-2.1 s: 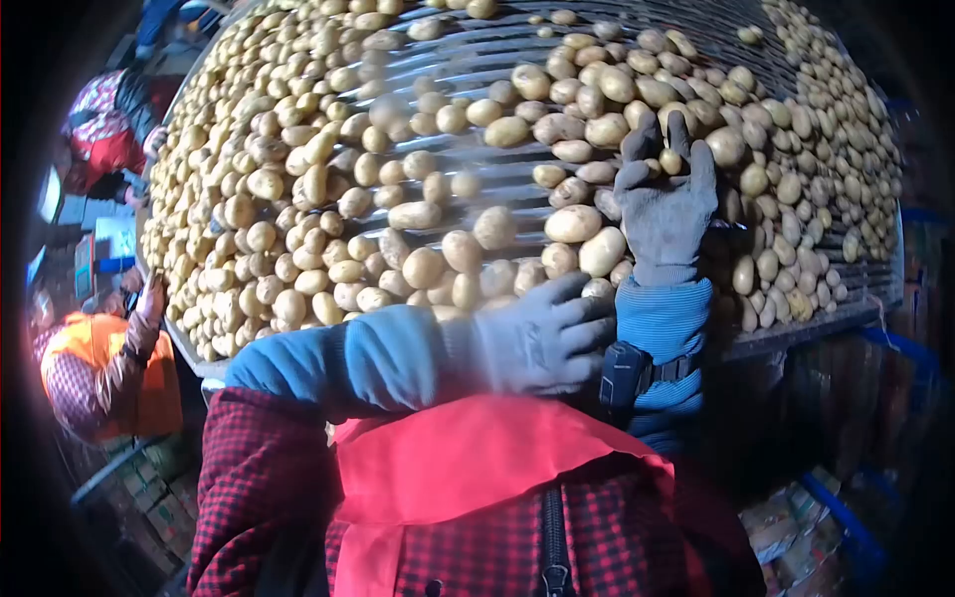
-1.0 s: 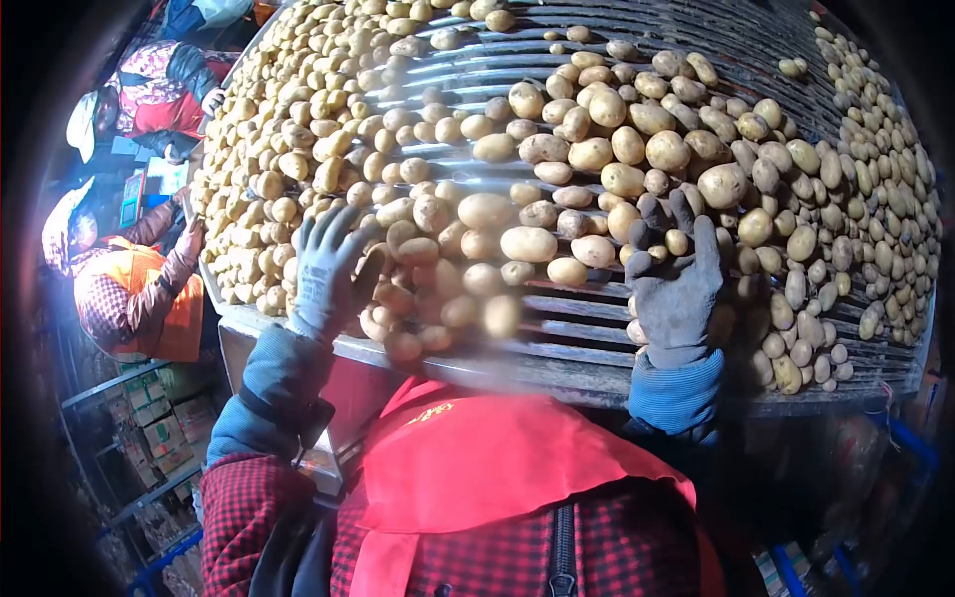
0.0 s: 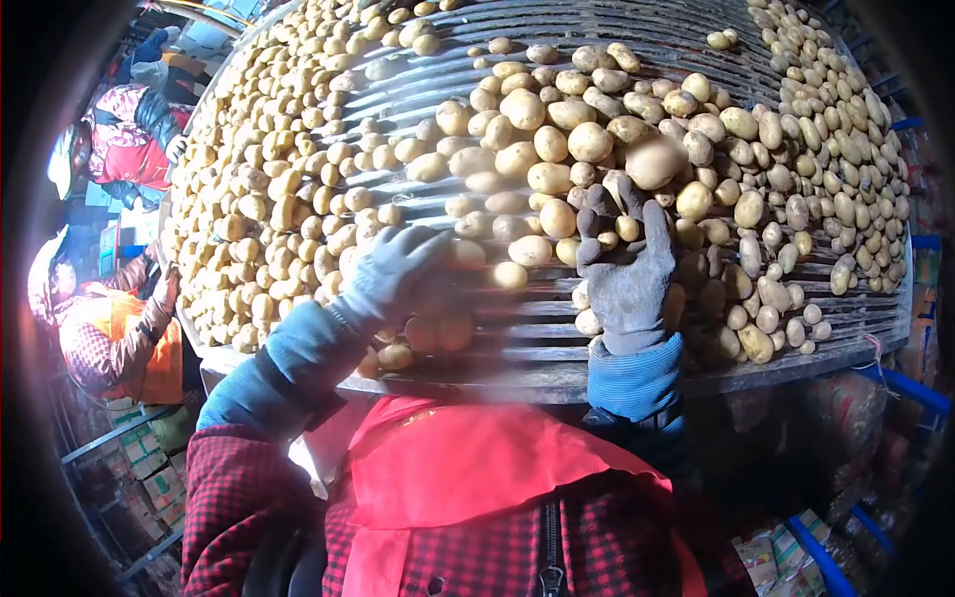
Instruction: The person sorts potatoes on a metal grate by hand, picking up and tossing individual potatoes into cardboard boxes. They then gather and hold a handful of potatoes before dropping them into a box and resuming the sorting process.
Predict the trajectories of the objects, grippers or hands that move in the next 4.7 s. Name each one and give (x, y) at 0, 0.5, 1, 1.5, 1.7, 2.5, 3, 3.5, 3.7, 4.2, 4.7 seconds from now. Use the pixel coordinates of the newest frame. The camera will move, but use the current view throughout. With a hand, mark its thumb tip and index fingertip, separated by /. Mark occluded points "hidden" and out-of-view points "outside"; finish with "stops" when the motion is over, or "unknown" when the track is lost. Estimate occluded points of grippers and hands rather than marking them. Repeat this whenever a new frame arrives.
handful of small potatoes: (627, 228) (647, 274) (637, 277) (627, 281) (532, 279) (279, 353) (276, 341) (279, 350) (276, 358) (378, 324) (577, 288)
large oval yellow potato: hidden hidden hidden (410, 166) (317, 233) (257, 479) hidden hidden hidden hidden hidden
oval pale yellow potato: hidden hidden hidden (410, 227) (326, 276) (278, 488) (288, 496) (255, 440) (259, 410) hidden hidden
left hand: (439, 277)/(446, 234) (504, 181)/(542, 152) (657, 191)/(641, 172) (430, 226)/(430, 194) (312, 256)/(335, 229) (252, 491)/(256, 473) (264, 496)/(270, 488) (227, 440)/(237, 424) (242, 420)/(241, 414) (254, 341)/(233, 318) (473, 341)/(499, 324)
right hand: (656, 207)/(616, 181) (673, 248)/(633, 232) (672, 257)/(635, 235) (661, 255)/(621, 236) (557, 242)/(510, 234) (259, 335)/(264, 339) (258, 320)/(261, 328) (263, 330)/(266, 332) (272, 351)/(265, 342) (376, 295)/(361, 294) (599, 259)/(566, 240)

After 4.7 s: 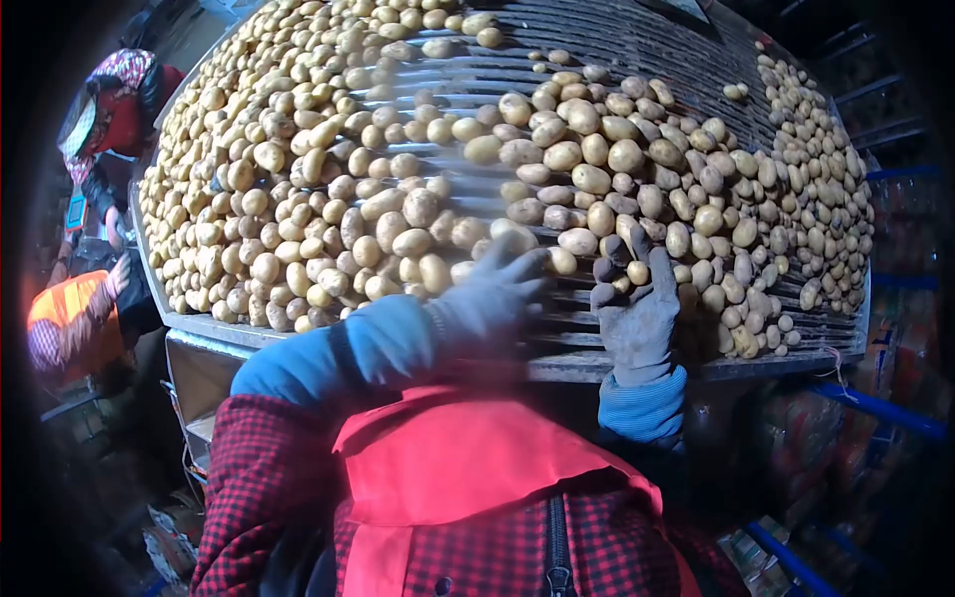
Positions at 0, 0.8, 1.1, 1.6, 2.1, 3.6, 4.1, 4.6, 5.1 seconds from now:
handful of small potatoes: (637, 273) (661, 264) (660, 261) (647, 244) (635, 219) (599, 229) (598, 233) (594, 235) (577, 234)
left hand: (518, 321)/(544, 306) (557, 249)/(595, 213) (477, 226)/(513, 200) (519, 175)/(557, 124) (468, 135)/(479, 101) (495, 170)/(498, 114) (451, 283)/(457, 244) (419, 182)/(426, 168) (492, 155)/(503, 109)
right hand: (659, 251)/(631, 232) (682, 244)/(650, 225) (683, 243)/(652, 226) (673, 222)/(641, 206) (661, 196)/(626, 182) (618, 198)/(583, 188) (617, 199)/(582, 191) (616, 200)/(577, 188) (606, 197)/(565, 197)

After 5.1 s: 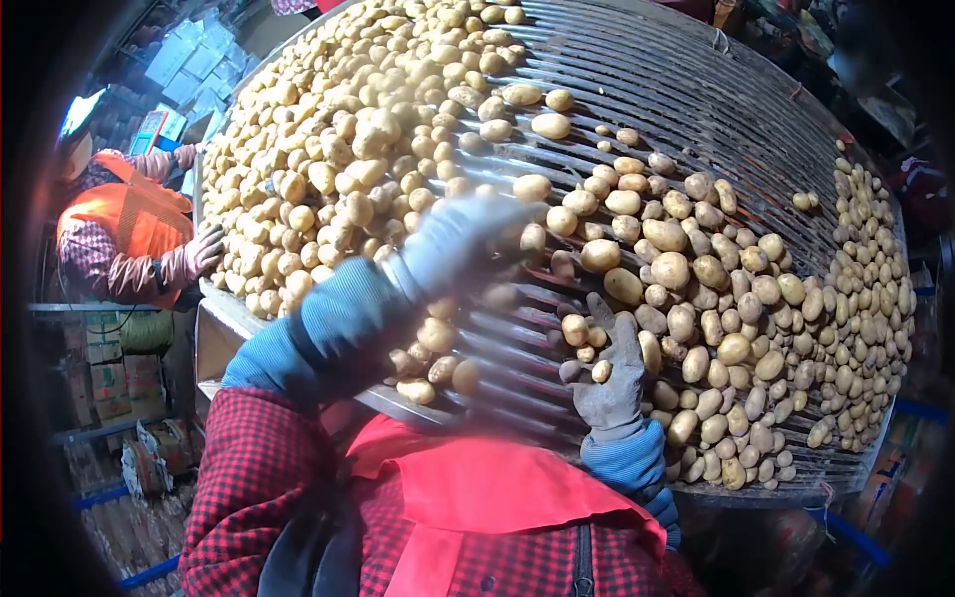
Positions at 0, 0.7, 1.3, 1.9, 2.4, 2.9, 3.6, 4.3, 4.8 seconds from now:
handful of small potatoes: (588, 345) (599, 344) (599, 343) (649, 376) (686, 402) (685, 398) (669, 388) stops
left hand: (518, 254)/(540, 208) (434, 167)/(454, 152) (431, 170)/(450, 151) (616, 386)/(664, 360) (736, 303)/(765, 278) (628, 252)/(635, 228) (432, 187)/(447, 155) (543, 229)/(577, 206) (548, 218)/(568, 203)
right hand: (627, 316)/(589, 302) (637, 320)/(601, 301) (589, 349)/(596, 304) (585, 351)/(601, 319) (726, 392)/(703, 351) (722, 393)/(701, 357) (709, 384)/(682, 353) stops

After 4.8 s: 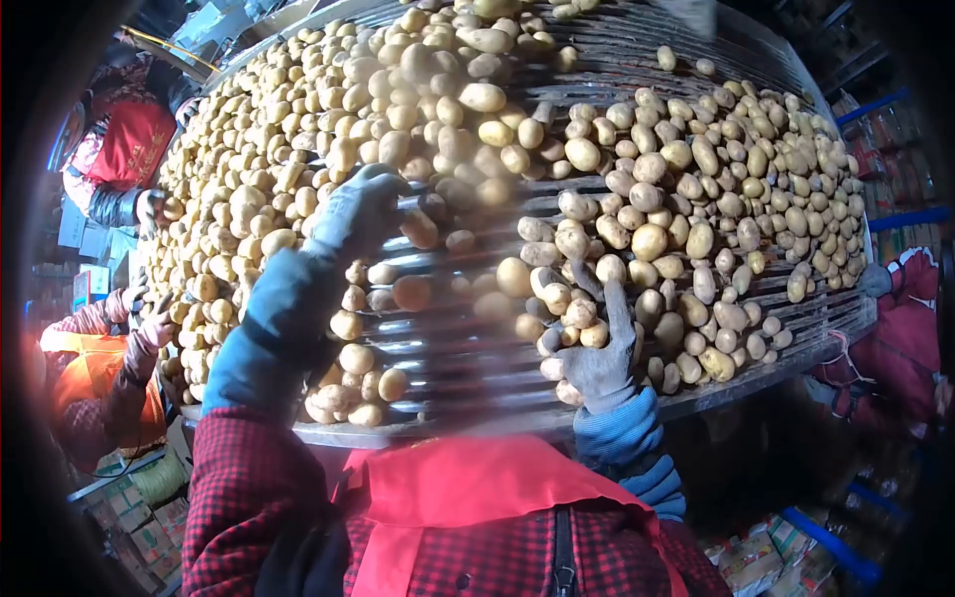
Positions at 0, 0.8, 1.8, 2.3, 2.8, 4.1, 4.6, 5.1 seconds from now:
handful of small potatoes: (577, 313) hidden (622, 377) (580, 347) (571, 344) (596, 361) (566, 345) (535, 328)
left hand: (398, 210)/(409, 188) (597, 374)/(623, 320) (513, 237)/(531, 199) (460, 348)/(486, 301) (436, 252)/(455, 227) (509, 273)/(516, 229) (589, 345)/(600, 289) (511, 288)/(534, 267)
right hand: (614, 287)/(569, 270) (600, 323)/(583, 298) (657, 359)/(623, 347) (634, 320)/(586, 291) (622, 318)/(578, 290) (641, 341)/(607, 340) (589, 322)/(567, 300) (557, 295)/(522, 280)

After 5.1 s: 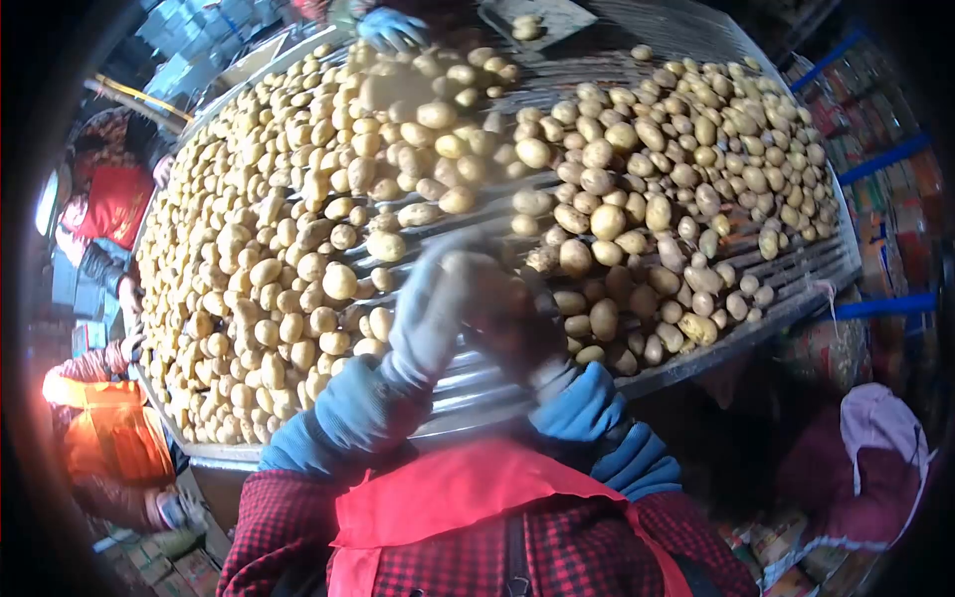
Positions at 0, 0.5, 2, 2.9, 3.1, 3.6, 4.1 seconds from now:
handful of small potatoes: (500, 306) (509, 336) (495, 303) (501, 303) (505, 302) (505, 300) (497, 295)
left hand: (464, 263)/(489, 248) (500, 356)/(508, 299) (329, 264)/(340, 240) (383, 324)/(385, 301) (362, 324)/(368, 313) (390, 340)/(393, 328) (378, 257)/(384, 227)
right hand: (518, 276)/(485, 269) (521, 280)/(485, 276) (524, 265)/(484, 261) (534, 261)/(488, 254) (536, 262)/(491, 254) (541, 260)/(489, 250) (516, 276)/(483, 253)

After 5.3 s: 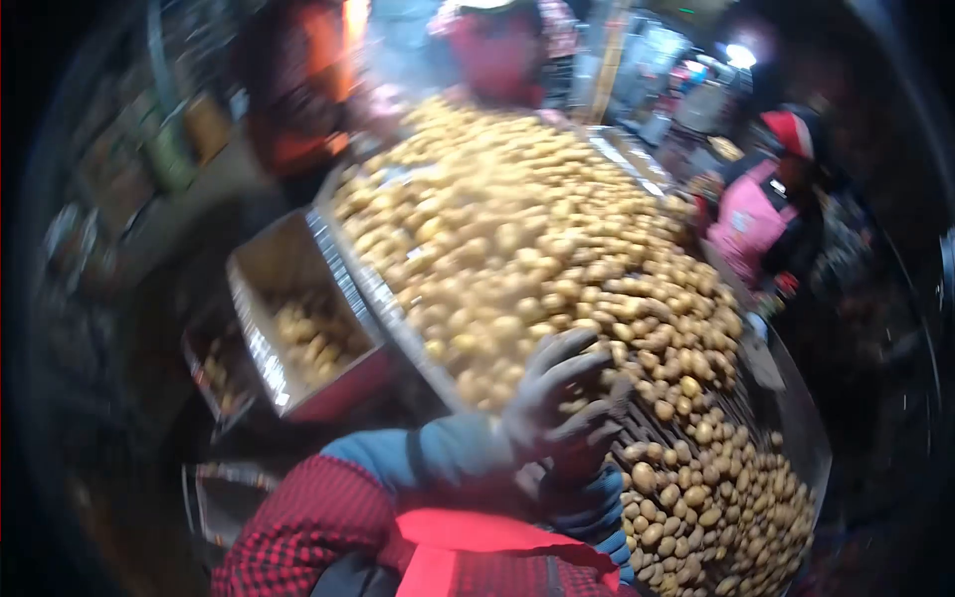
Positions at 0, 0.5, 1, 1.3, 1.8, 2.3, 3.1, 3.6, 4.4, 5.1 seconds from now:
handful of small potatoes: (585, 394) (384, 337) (313, 352) (289, 349) (231, 314) (207, 318) hidden hidden hidden hidden
left hand: (601, 411)/(598, 356) (383, 363)/(353, 318) (265, 338)/(290, 312) (261, 336)/(267, 319) (211, 308)/(221, 303) (191, 312)/(203, 309) (186, 293)/(187, 288) (310, 287)/(313, 271) (484, 403)/(480, 335) (487, 330)/(525, 285)
right hand: (589, 383)/(595, 362) (400, 312)/(392, 304) (336, 301)/(314, 310) (298, 307)/(281, 313) (230, 279)/(222, 294) (205, 286)/(203, 301) (213, 252)/(218, 245) (328, 283)/(321, 280) (525, 453)/(555, 408) (531, 364)/(540, 315)

